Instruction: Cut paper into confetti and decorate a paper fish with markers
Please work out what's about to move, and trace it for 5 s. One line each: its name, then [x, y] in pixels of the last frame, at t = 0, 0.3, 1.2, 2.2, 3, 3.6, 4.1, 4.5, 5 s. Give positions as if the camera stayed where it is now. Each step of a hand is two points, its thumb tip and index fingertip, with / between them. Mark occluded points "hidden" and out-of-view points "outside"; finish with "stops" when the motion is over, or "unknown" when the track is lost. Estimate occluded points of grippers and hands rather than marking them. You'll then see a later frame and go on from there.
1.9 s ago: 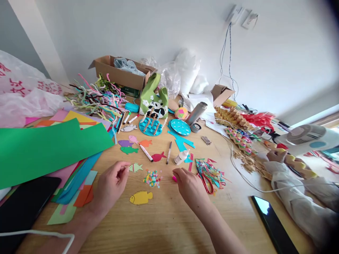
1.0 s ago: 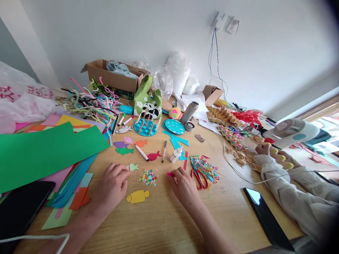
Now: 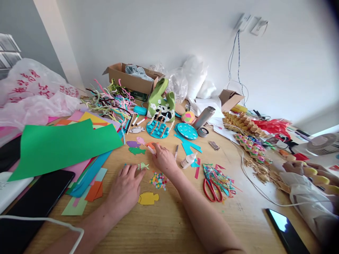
white marker with pink tip: [152, 151] [159, 152] [157, 158] [155, 159] stops
right hand: [156, 154]/[152, 146] [159, 151]/[154, 147] [153, 158]/[156, 158] stops

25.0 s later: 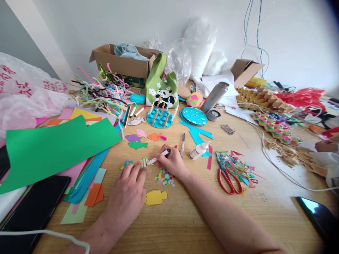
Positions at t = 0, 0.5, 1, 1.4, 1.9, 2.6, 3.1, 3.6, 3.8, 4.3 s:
left hand: [138, 183]/[146, 169] [138, 183]/[147, 170] [138, 183]/[147, 170] [139, 183]/[147, 171] [138, 185]/[146, 172] [138, 184]/[147, 172] [139, 184]/[147, 171] [138, 184]/[147, 171] [138, 184]/[147, 171] [147, 180]/[149, 168]

